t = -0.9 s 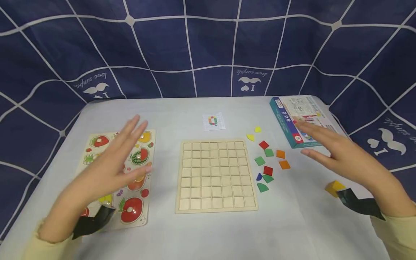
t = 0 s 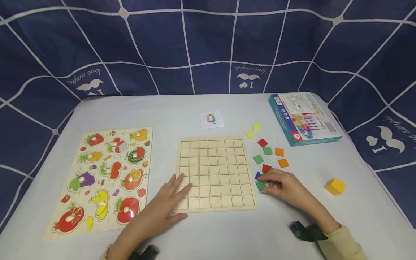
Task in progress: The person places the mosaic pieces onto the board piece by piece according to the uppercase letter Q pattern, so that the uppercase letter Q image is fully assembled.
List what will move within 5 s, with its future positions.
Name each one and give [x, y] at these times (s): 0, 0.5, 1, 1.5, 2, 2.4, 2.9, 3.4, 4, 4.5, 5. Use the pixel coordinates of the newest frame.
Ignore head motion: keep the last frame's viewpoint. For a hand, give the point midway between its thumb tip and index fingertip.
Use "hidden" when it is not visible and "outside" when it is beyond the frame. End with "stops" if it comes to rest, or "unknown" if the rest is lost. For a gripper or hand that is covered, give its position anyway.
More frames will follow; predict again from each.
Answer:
green quarter-circle tile: [260, 186] [262, 187] [256, 173] [213, 163] [207, 166] [204, 171] [205, 173] [205, 178] stops
right hand: [259, 189] [260, 192] [256, 173] [212, 162] [206, 165] [204, 169] [204, 171] [200, 175] [198, 174] [196, 180] [197, 182]

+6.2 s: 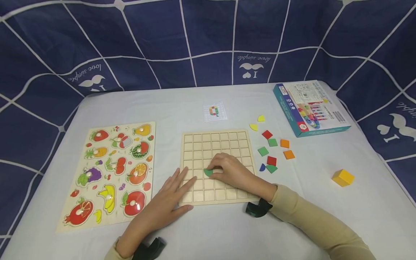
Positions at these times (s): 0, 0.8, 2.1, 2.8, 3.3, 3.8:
green quarter-circle tile: [271, 169] [271, 169] [265, 165] [228, 171] stops
right hand: [205, 176] [272, 163] [265, 167] [228, 172] [227, 171] [234, 166]

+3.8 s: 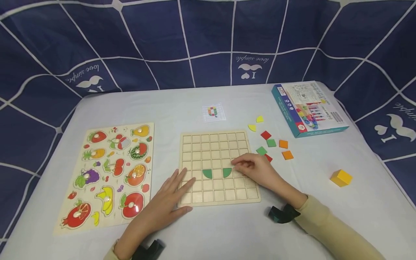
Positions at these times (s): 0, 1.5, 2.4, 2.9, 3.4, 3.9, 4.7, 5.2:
red square tile: [268, 158] [265, 160] [218, 168] [218, 173] stops
green square tile: [261, 151] [261, 151] [261, 151] [261, 151] [261, 151] [261, 151] [261, 150] [244, 151]
right hand: [233, 167] [266, 161] [218, 167] [217, 173] [217, 169] [256, 144] [261, 151] [245, 150]

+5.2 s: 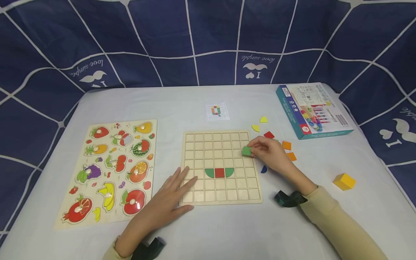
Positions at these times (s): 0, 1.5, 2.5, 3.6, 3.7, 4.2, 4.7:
green square tile: [247, 152] [229, 163] stops
green square tile: hidden hidden [275, 144] [228, 151] stops
right hand: [248, 150] [261, 139] [275, 144] [228, 150] [228, 151] [230, 147] [265, 130]

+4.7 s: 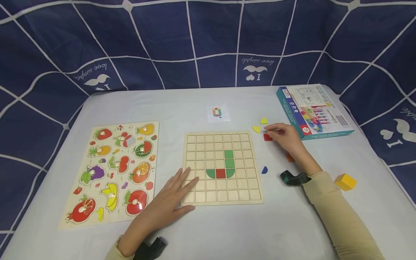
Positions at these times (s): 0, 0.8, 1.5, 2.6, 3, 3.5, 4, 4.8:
red square tile: [268, 137] [267, 138] [223, 143] [219, 146] stops
orange square tile: [290, 158] [290, 158] [290, 158] [290, 158] [290, 158] [290, 158] [291, 157] [282, 153]
right hand: [266, 131] [266, 134] [223, 140] [218, 142] [229, 138] [281, 143] [292, 160] [282, 151]

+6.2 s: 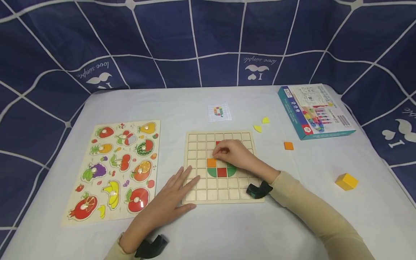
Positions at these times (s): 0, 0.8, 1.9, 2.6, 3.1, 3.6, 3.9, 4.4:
orange square tile: [289, 146] [289, 146] [268, 143] [212, 149] [211, 154] stops
right hand: [212, 157] [290, 141] [270, 140] [211, 147] [212, 149] [254, 119] [257, 126] [258, 128]

